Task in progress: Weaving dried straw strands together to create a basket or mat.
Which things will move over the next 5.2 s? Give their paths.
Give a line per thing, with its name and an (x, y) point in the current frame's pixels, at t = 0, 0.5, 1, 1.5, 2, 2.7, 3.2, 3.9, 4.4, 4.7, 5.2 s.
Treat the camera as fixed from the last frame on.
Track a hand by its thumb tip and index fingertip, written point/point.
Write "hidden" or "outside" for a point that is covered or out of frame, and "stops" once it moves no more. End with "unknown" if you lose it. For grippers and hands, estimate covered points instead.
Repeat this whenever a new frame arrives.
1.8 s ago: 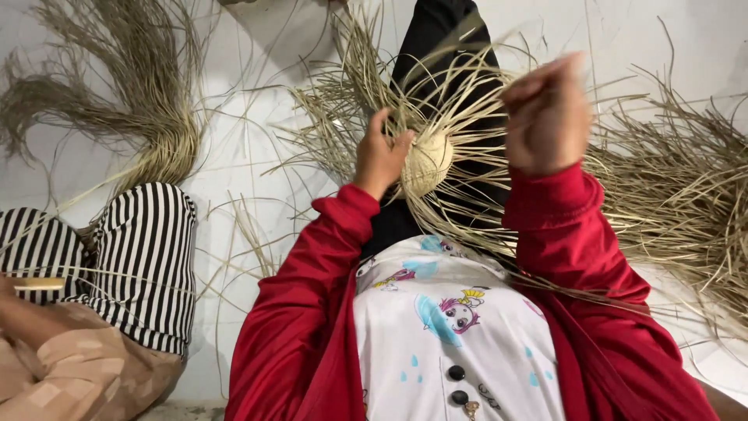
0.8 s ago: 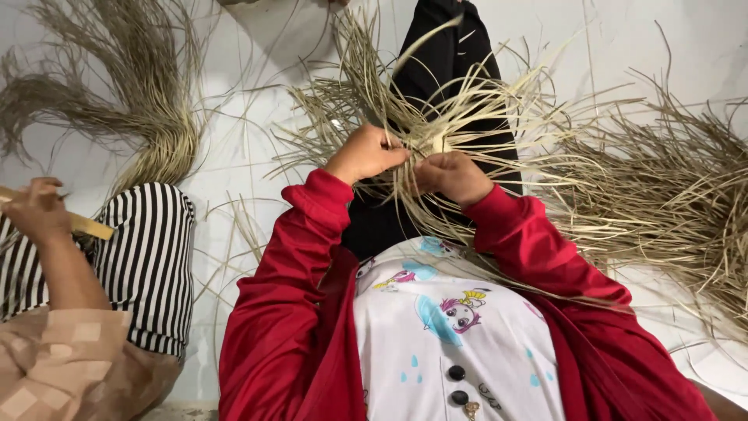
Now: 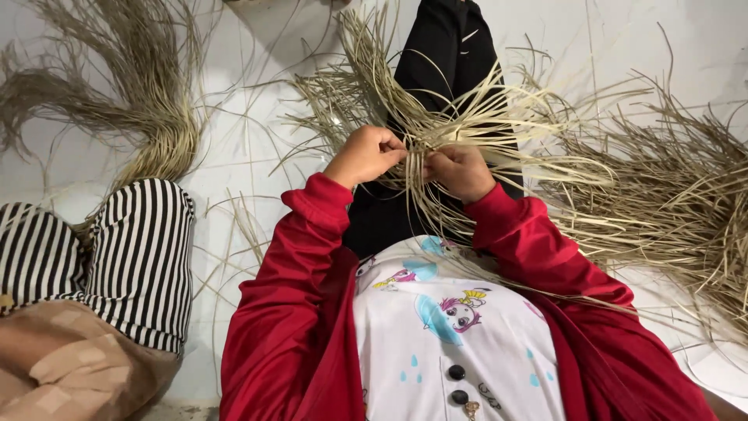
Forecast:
left hand: (402, 155)/(401, 151) (407, 158)/(406, 155) (403, 154)/(404, 155) (404, 155)/(402, 156) (406, 156)/(397, 155) (415, 160)/(415, 155) (414, 152)/(415, 155) (422, 160)/(423, 156) stops
right hand: (425, 158)/(422, 168) (410, 148)/(409, 146) (447, 162)/(434, 150) (427, 144)/(425, 144) (413, 160)/(417, 159) (423, 149)/(419, 149) (424, 164)/(426, 166) (429, 157)/(428, 158) (427, 152)/(432, 127) (429, 162)/(427, 152) (443, 144)/(444, 148)

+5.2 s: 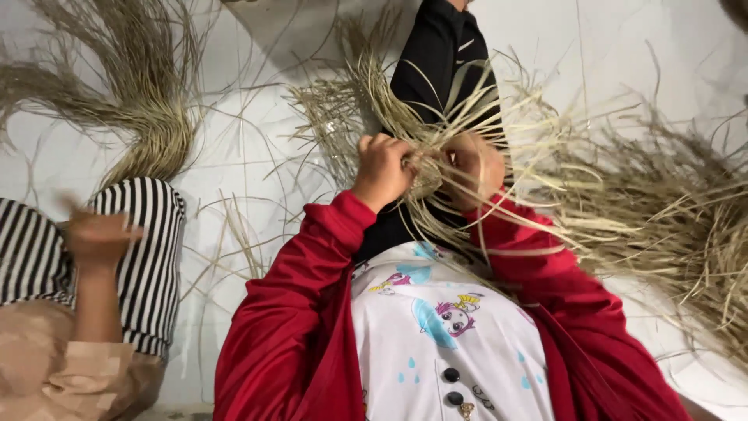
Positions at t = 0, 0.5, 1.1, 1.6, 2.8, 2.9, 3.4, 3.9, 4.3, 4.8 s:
left hand: (418, 163)/(415, 159) (421, 163)/(417, 162) (422, 164)/(416, 162) (408, 165)/(408, 158) (411, 175)/(403, 164) (407, 168)/(399, 160) (405, 149)/(403, 149) (401, 136)/(401, 135) (408, 165)/(393, 172) (400, 173)/(389, 178)
right hand: (437, 150)/(438, 153) (434, 164)/(437, 159) (588, 294)/(465, 214) (416, 155)/(410, 155) (379, 190)/(377, 187) (348, 192)/(346, 183) (431, 162)/(435, 184) (414, 173)/(412, 195) (412, 190)/(422, 210) (413, 195)/(426, 220)

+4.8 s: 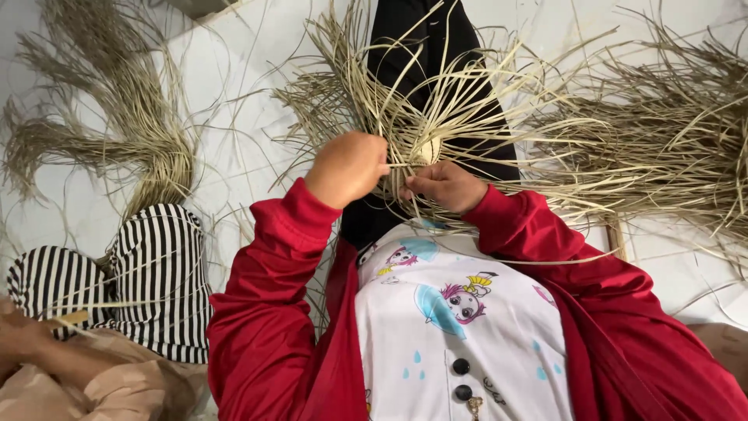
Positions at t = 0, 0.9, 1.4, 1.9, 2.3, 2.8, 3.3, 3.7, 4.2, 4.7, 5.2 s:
partly woven straw basket with loose strands: (416, 152) (415, 155) (416, 135) (418, 131) (419, 130) (419, 130) (418, 132) (422, 141) (424, 138) (425, 128) (421, 122)
left hand: (387, 162)/(377, 170) (400, 177)/(379, 183) (404, 151)/(398, 157) (394, 143)/(396, 144) (392, 149)/(390, 148) (403, 153)/(402, 151) (425, 148)/(413, 160) (420, 158)/(419, 160) (410, 146)/(403, 144) (392, 135)/(388, 139) (391, 126)/(386, 128)
right hand: (405, 183)/(423, 205) (411, 189)/(432, 211) (410, 150)/(411, 165) (411, 145)/(413, 153) (409, 145)/(410, 154) (419, 135)/(417, 130) (419, 137)/(427, 141) (465, 51)/(469, 49) (575, 0)/(574, 22) (429, 161)/(437, 152) (420, 162)/(435, 163)

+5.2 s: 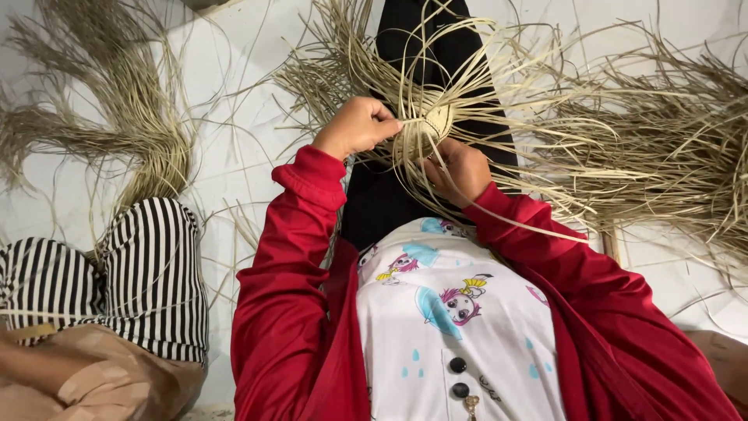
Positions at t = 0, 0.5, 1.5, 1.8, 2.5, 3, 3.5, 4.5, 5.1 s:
partly woven straw basket with loose strands: (425, 124) (427, 115) (426, 142) (428, 146) (432, 137) (431, 139) (434, 140) (434, 140) (440, 140)
left hand: (396, 126)/(391, 128) (403, 139)/(403, 139) (407, 157)/(410, 155) (412, 153)/(417, 153) (411, 142)/(416, 147) (422, 140)/(422, 150) (417, 138)/(421, 138) (419, 142)/(420, 141) (424, 138)/(427, 141)
right hand: (422, 164)/(437, 165) (417, 154)/(430, 144) (484, 116)/(478, 63) (422, 164)/(420, 156) (433, 132)/(425, 135) (427, 128)/(427, 135) (431, 137)/(431, 138) (435, 135)/(431, 135) (437, 158)/(451, 152)

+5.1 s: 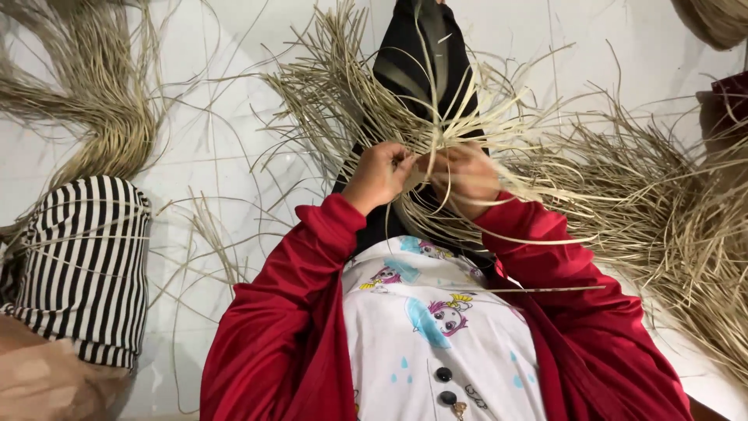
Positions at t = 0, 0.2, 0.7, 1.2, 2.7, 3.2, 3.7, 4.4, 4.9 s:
partly woven straw basket with loose strands: (425, 164) (425, 163) (425, 162) (423, 149) (425, 163) (424, 158) (420, 156) (415, 157) (421, 148)
left hand: (412, 159)/(413, 162) (418, 165)/(420, 168) (409, 161)/(410, 159) (415, 151)/(411, 151) (420, 172)/(415, 174) (423, 165)/(417, 162) (423, 168)/(414, 155) (399, 117)/(384, 112) (405, 117)/(400, 120)
right hand: (419, 179)/(432, 176) (422, 160)/(425, 153) (424, 179)/(422, 170) (419, 167)/(417, 160) (414, 190)/(420, 184) (446, 200)/(442, 202) (429, 167)/(425, 168) (434, 153)/(451, 93) (416, 151)/(408, 162)

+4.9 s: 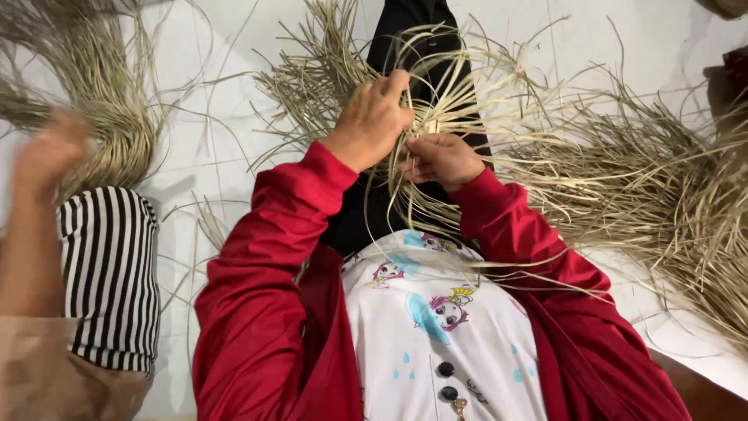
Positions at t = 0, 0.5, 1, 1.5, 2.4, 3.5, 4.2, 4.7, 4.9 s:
partly woven straw basket with loose strands: (418, 140) (421, 147) (418, 147) (417, 144) (422, 139) (423, 140) (425, 145) (420, 157) (419, 160)
left hand: (400, 109)/(395, 113) (258, 112)/(259, 108) (401, 159)/(387, 159) (405, 155)/(391, 160) (406, 154)/(396, 158) (408, 154)/(406, 152) (400, 149)/(402, 156) (401, 168)/(404, 169) (398, 165)/(399, 166)
right hand: (413, 143)/(406, 155) (419, 164)/(413, 175) (411, 167)/(413, 188) (446, 141)/(441, 156) (426, 161)/(420, 172) (415, 138)/(414, 144) (419, 162)/(428, 146) (441, 120)/(432, 126) (431, 190)/(424, 120)

